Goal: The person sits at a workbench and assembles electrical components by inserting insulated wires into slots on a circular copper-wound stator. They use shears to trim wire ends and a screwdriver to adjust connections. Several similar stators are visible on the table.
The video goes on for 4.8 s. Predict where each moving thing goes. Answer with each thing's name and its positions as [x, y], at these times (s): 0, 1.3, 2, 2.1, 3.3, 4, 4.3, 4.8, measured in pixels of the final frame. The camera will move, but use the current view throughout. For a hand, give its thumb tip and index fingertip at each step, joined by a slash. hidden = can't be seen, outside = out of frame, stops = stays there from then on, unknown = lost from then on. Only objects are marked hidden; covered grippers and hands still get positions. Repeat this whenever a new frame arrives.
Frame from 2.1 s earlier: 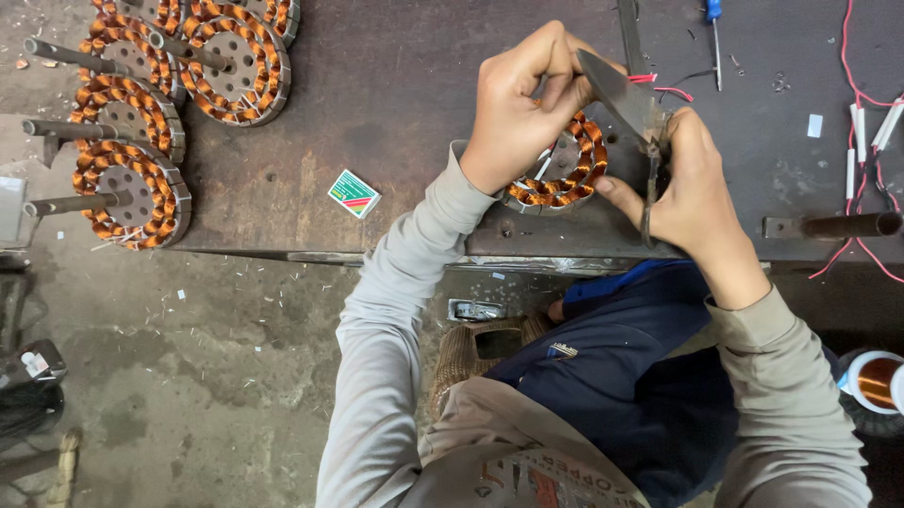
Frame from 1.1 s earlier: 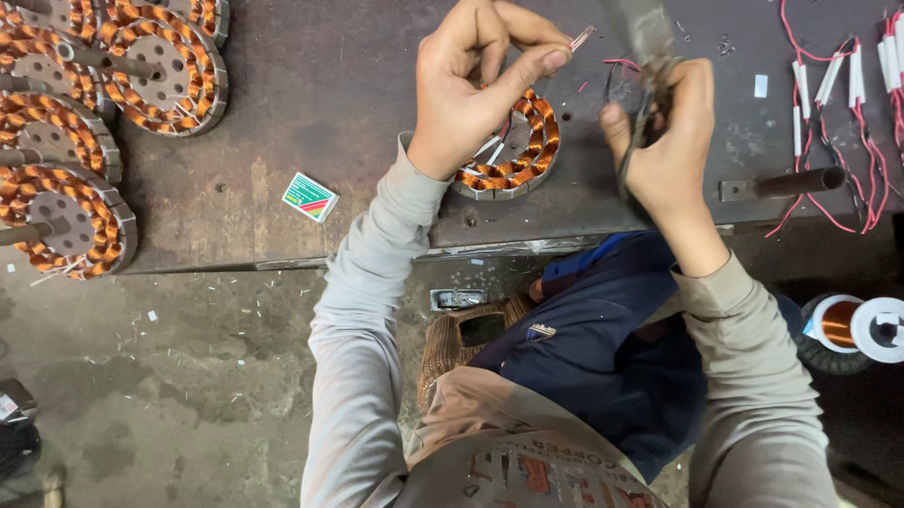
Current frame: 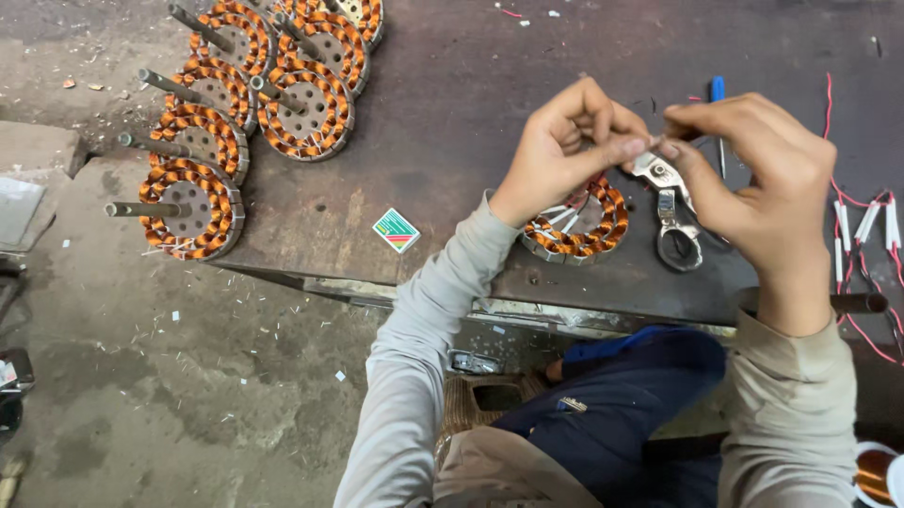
red and black stator lead wires: [610, 158] [619, 186] [615, 192] [618, 191] [628, 194] [646, 197] [644, 204] [667, 200]
left hand: [630, 141]/[594, 135] [641, 198]/[653, 187] [650, 209]/[649, 188] [649, 208]/[654, 188] [657, 211]/[671, 181] [662, 219]/[674, 186] [671, 218]/[687, 182] [681, 222]/[693, 190]
right hand: [667, 143]/[677, 119] [674, 206]/[662, 215] [673, 221]/[675, 210] [664, 211]/[677, 211] [664, 220]/[671, 212] [691, 234]/[695, 229] [707, 233]/[715, 230] [699, 223]/[707, 226]

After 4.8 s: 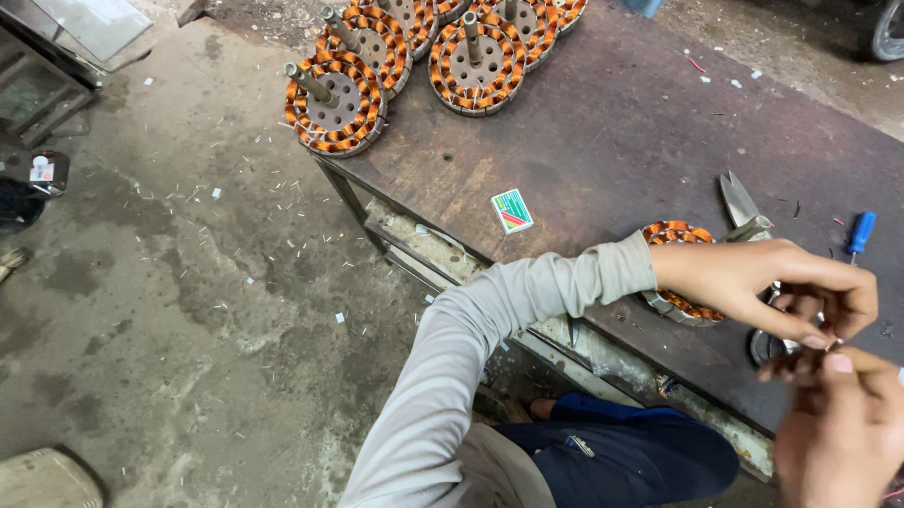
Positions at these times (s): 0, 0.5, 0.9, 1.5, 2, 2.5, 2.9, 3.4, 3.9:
red and black stator lead wires: [805, 322] [809, 310] [806, 316] [801, 312] [799, 315] [793, 324] [779, 318] [775, 327] [703, 322]
left hand: [818, 349]/[852, 328] [835, 350]/[886, 321] [819, 354]/[873, 328] [824, 349]/outside [813, 345]/[878, 315] [811, 362]/[877, 340] [807, 349]/[857, 335] [816, 359]/[860, 340] [785, 351]/[809, 335]
right hand: [819, 357]/[822, 364] [847, 381]/[876, 382] [842, 381]/[850, 374] [823, 362]/[819, 358] [826, 383]/[837, 377] [816, 382]/[819, 382] [803, 377]/[828, 379] [791, 377]/[787, 382] [773, 365]/[798, 368]

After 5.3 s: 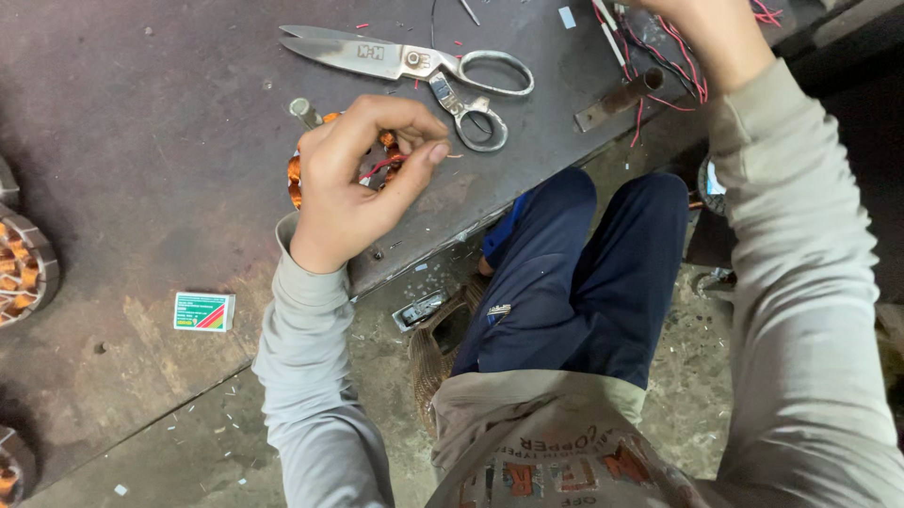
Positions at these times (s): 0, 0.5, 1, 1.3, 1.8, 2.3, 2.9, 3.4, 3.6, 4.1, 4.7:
red and black stator lead wires: [395, 159] [401, 158] [431, 175] stops
black insulated wire piece: [432, 21] [423, 26] [415, 31] [410, 33] [208, 121] hidden hidden hidden hidden hidden hidden
left hand: [440, 144]/[428, 129] [410, 114]/[395, 96] [351, 89]/[332, 78] [348, 90]/[327, 71] [344, 69]/[288, 24] [334, 70]/[316, 46] [357, 86]/[352, 76] [326, 82]/[330, 90] [287, 89]/[296, 91] [351, 82]/[342, 63] [310, 86]/[310, 84]

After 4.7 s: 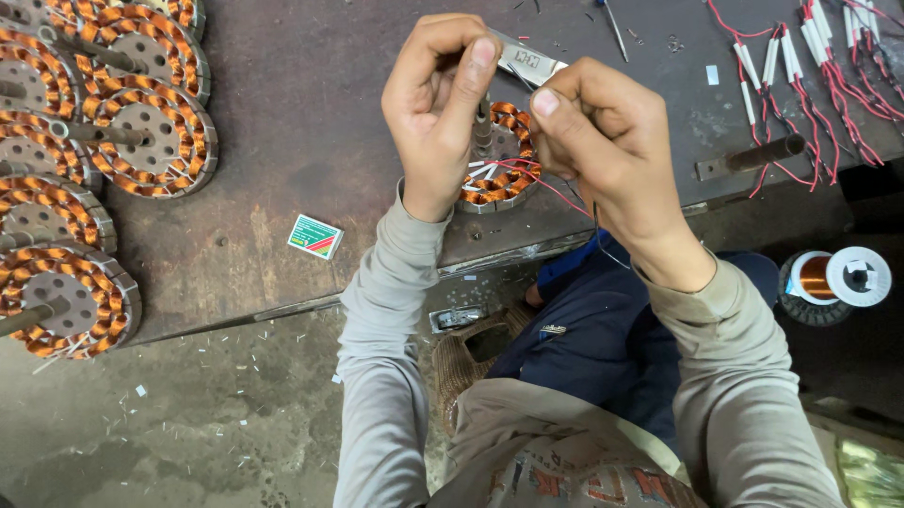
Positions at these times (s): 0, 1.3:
black insulated wire piece: [520, 78] [602, 35]
left hand: [482, 60]/[482, 59] [450, 27]/[444, 37]
right hand: [547, 104]/[544, 123] [620, 57]/[638, 63]

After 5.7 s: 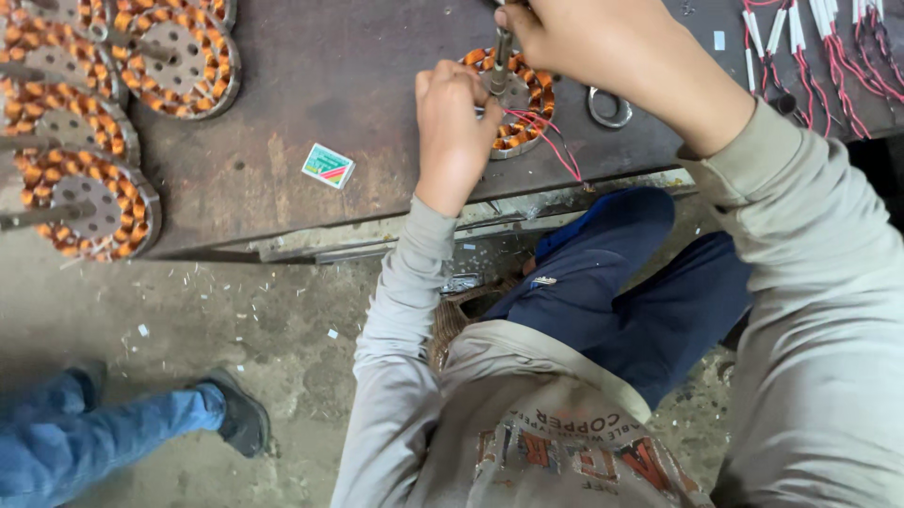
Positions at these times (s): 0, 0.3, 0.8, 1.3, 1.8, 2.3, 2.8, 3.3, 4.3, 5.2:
red and black stator lead wires: [551, 135] [551, 135] [551, 135] [551, 135] [515, 152] [490, 143] [492, 137] [488, 146] [475, 137] [495, 131]
black insulated wire piece: [503, 49] [481, 89] [471, 127] [494, 127] [494, 127] [494, 127] [515, 134] [511, 139] [509, 128] [504, 131]
left hand: [490, 106]/[480, 100] [484, 113]/[474, 92] [477, 126]/[466, 134] [469, 165]/[461, 160] [466, 173]/[456, 167] [472, 176]/[465, 168] [474, 179]/[475, 167] [474, 186]/[477, 168] [456, 160]/[456, 139] [471, 177]/[473, 159]
right hand: [507, 14]/[521, 8] [513, 74]/[527, 67] [492, 96]/[500, 92] [510, 129]/[524, 106] [527, 187]/[514, 178] [494, 165]/[508, 165] [498, 166]/[508, 160] [494, 174]/[501, 167] [485, 165]/[485, 156] [488, 170]/[491, 157]

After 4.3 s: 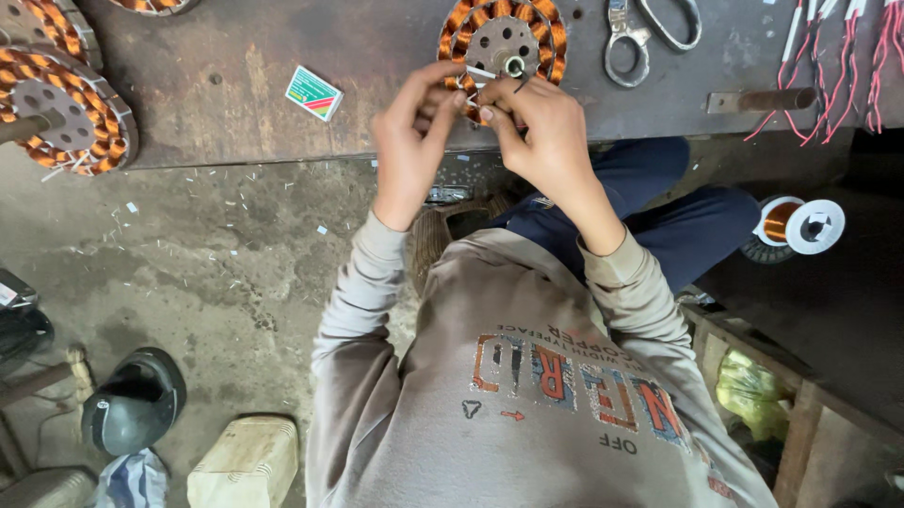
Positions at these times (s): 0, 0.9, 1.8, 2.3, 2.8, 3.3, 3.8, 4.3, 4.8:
red and black stator lead wires: [480, 96] [498, 91] [490, 90] [501, 78] [505, 80] [505, 82] [503, 82] [498, 80] [439, 110]
black insulated wire piece: [521, 82] [515, 81] [509, 74] [508, 60] [508, 60] [508, 60] [508, 60] [508, 60] hidden
left hand: [454, 102]/[456, 77] [469, 126]/[473, 104] [448, 129]/[466, 99] [474, 110]/[476, 122] [472, 115]/[470, 110] [469, 124]/[473, 102] [471, 125]/[464, 102] [469, 105]/[475, 124] [437, 135]/[447, 103]

